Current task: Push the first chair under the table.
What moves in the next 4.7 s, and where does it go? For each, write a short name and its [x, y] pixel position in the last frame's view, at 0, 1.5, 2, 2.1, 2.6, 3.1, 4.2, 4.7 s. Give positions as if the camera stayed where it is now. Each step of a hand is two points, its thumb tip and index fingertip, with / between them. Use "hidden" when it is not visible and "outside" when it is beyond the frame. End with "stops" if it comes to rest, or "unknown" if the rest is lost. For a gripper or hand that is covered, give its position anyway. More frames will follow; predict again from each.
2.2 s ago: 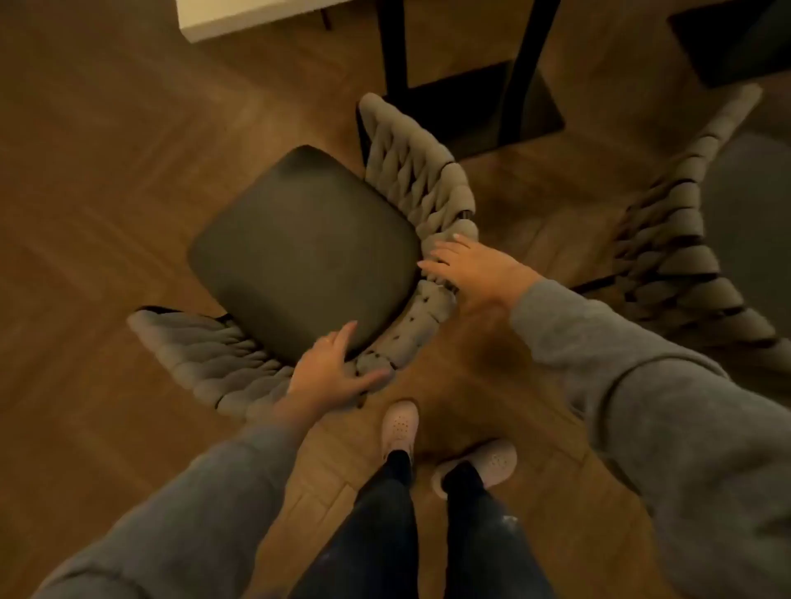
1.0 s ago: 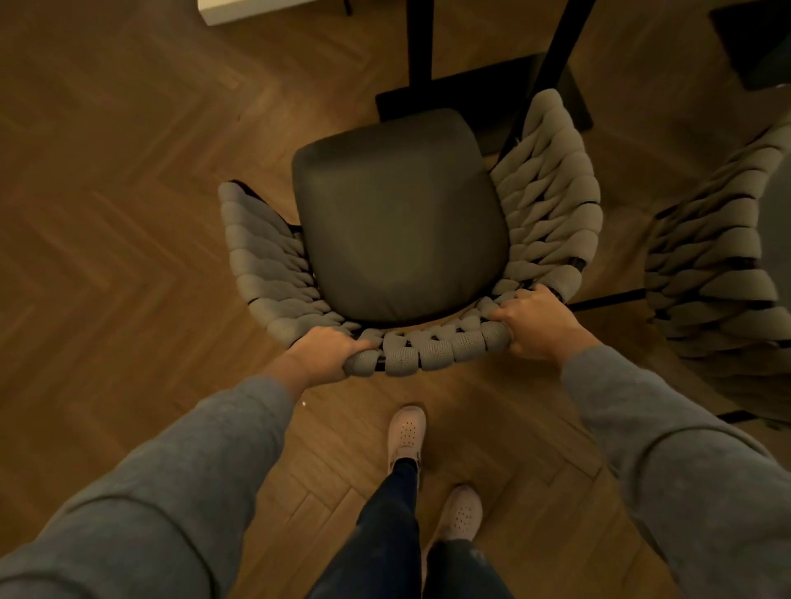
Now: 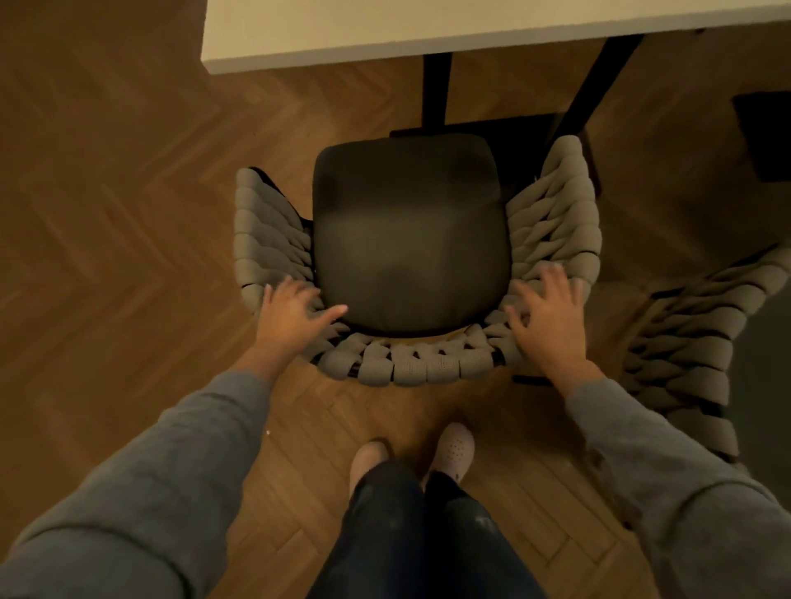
woven chair with gray seat: [412, 253] [440, 228] [444, 207] [446, 196] [451, 155] [449, 149] [483, 165] [483, 165]
woven chair with gray seat: [739, 377] [739, 377] [739, 377] [739, 377] [739, 377] [739, 377] [739, 377] [711, 392]
left hand: [347, 308]/[318, 288] [448, 367]/[421, 325] [410, 318]/[421, 306] [408, 303]/[417, 292] [407, 247]/[422, 235] [408, 250]/[419, 234] [734, 506]/outside [720, 491]/[731, 480]
right hand: [504, 303]/[518, 281] [525, 324]/[528, 289] [554, 292]/[537, 274] [553, 281]/[537, 266] [545, 229]/[532, 220] [545, 225]/[531, 204] outside outside

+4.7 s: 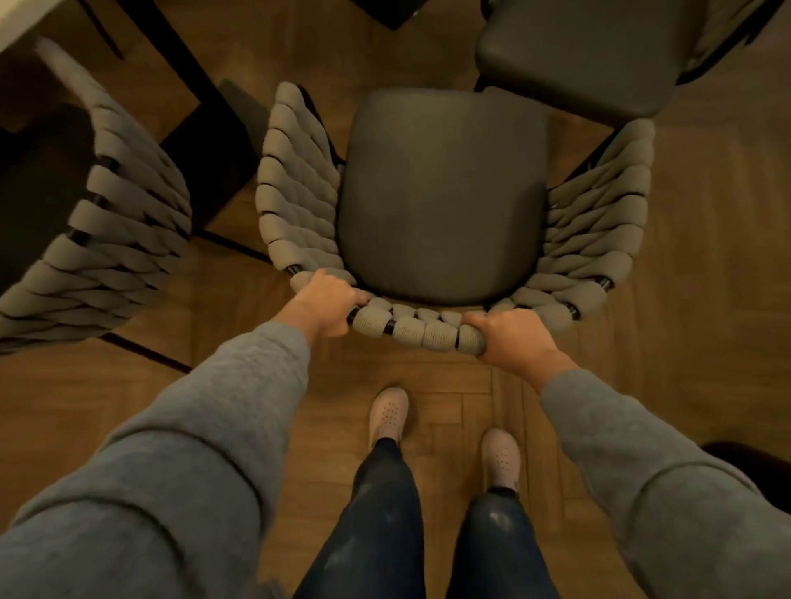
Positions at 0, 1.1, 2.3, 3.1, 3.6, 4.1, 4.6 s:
woven chair with gray seat: [447, 216] [385, 207] [333, 117] [322, 96] [301, 83] [270, 66] [255, 54]
left hand: [352, 316]/[370, 298] [397, 322]/[396, 305] [376, 160]/[367, 128] [349, 121]/[348, 103] [312, 112]/[313, 94] [271, 101]/[273, 83] [253, 93]/[258, 74]
right hand: [472, 338]/[460, 316] [508, 253]/[477, 254] [450, 75]/[424, 80] [434, 42]/[406, 52] [398, 39]/[370, 45] [353, 18]/[327, 29] [331, 5]/[309, 16]

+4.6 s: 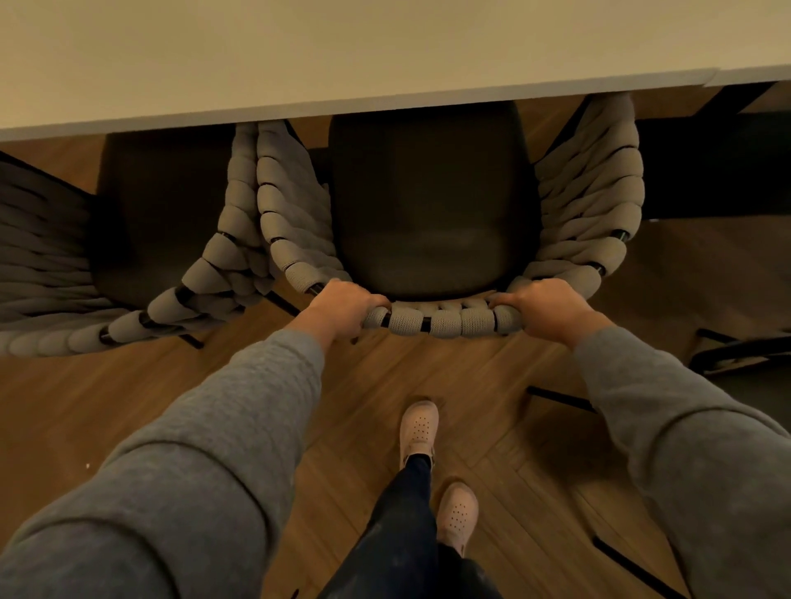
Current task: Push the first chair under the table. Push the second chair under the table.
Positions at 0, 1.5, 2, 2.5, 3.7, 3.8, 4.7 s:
woven chair with gray seat: [439, 216] [505, 264] stops
woven chair with gray seat: [759, 380] [759, 380] [759, 380] [759, 380] [712, 430] [711, 439] [672, 492]
left hand: [366, 318]/[392, 296] outside outside outside outside outside outside
right hand: [511, 309]/[485, 292] outside outside outside outside outside outside

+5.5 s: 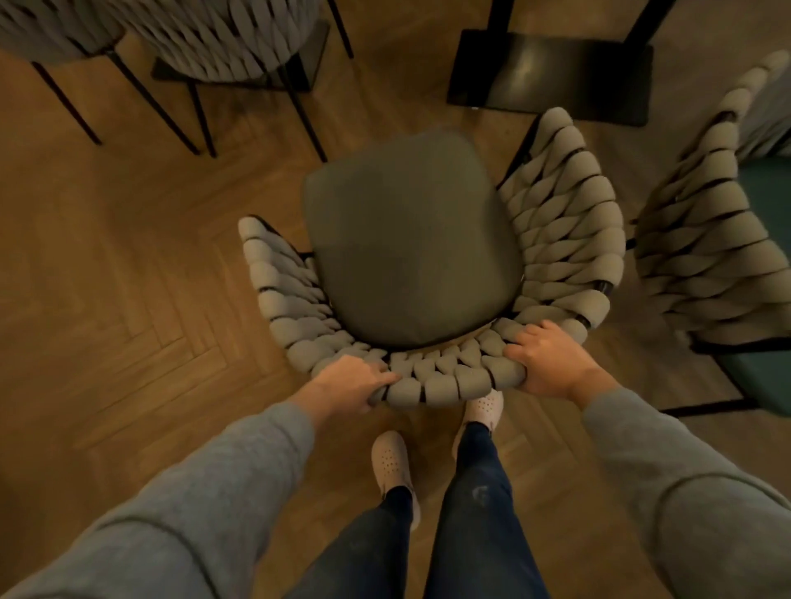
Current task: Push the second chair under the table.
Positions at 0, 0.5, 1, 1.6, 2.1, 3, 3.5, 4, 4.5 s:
woven chair with gray seat: [423, 259] [444, 207] [437, 135] [431, 96] [435, 70] [432, 34] [444, 38] [450, 43] [443, 31]
left hand: [379, 396]/[402, 368] [367, 280]/[390, 261] [358, 161]/[376, 156] [343, 106]/[362, 102] [351, 67]/[369, 65] outside outside outside/[375, 2] [364, 15]/[382, 10]
right hand: [529, 400]/[522, 375] [521, 286]/[511, 282] [498, 163]/[489, 162] [472, 97]/[459, 99] [477, 65]/[462, 66] [436, 18]/[427, 17] [452, 20]/[444, 20] [471, 21]/[460, 25] [484, 30]/[476, 6]

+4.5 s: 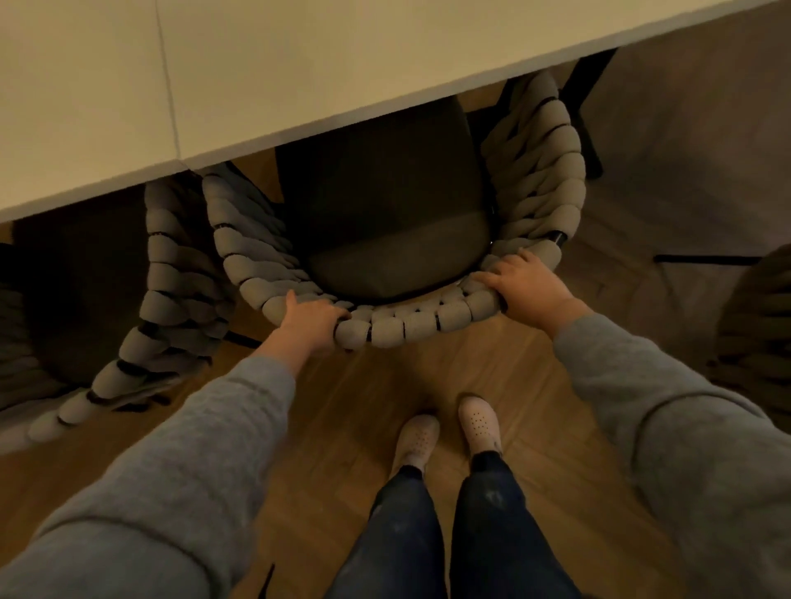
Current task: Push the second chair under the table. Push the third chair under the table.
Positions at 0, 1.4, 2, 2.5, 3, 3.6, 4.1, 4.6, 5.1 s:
woven chair with gray seat: [389, 216] [473, 225] stops
woven chair with teal seat: [760, 327] outside [771, 393] [716, 423] [705, 438] [729, 391] [751, 351] [752, 327] [704, 353]
left hand: [339, 344]/[351, 310] outside outside [703, 579]/[723, 567] [670, 480]/[682, 475] [773, 541]/[780, 523] outside outside outside
right hand: [496, 303]/[469, 272] outside outside outside outside outside outside outside outside

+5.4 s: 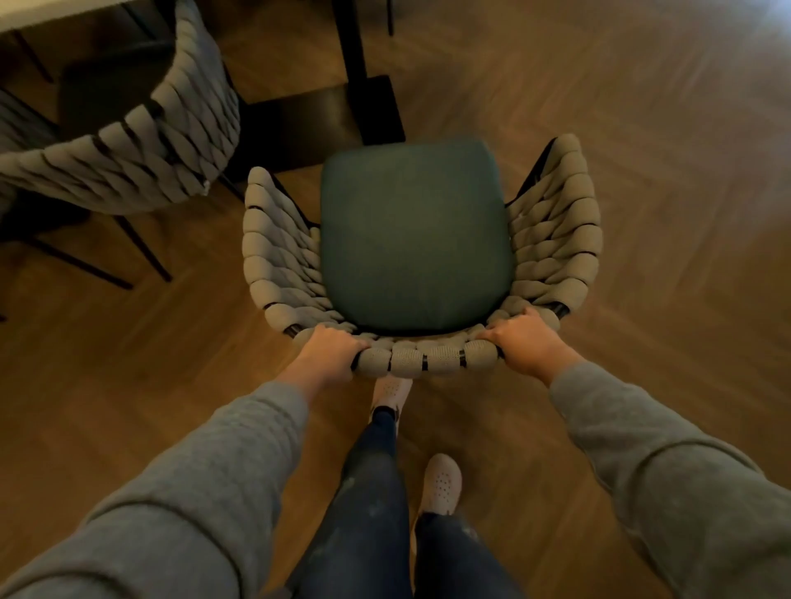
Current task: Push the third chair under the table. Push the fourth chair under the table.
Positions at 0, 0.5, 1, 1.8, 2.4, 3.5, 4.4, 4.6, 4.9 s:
woven chair with teal seat: [419, 253] [380, 174] [358, 140] [360, 111] [351, 73] [344, 65] [336, 86] stops
left hand: [359, 358]/[373, 343] [336, 249]/[345, 240] [310, 203]/[331, 187] [300, 156]/[320, 142] [311, 111]/[326, 97] [317, 111]/[311, 90] outside outside outside
right hand: [492, 343]/[474, 336] [451, 221]/[439, 220] [422, 178]/[411, 177] [407, 138]/[397, 139] [413, 90]/[398, 88] [397, 81]/[378, 59] outside outside outside

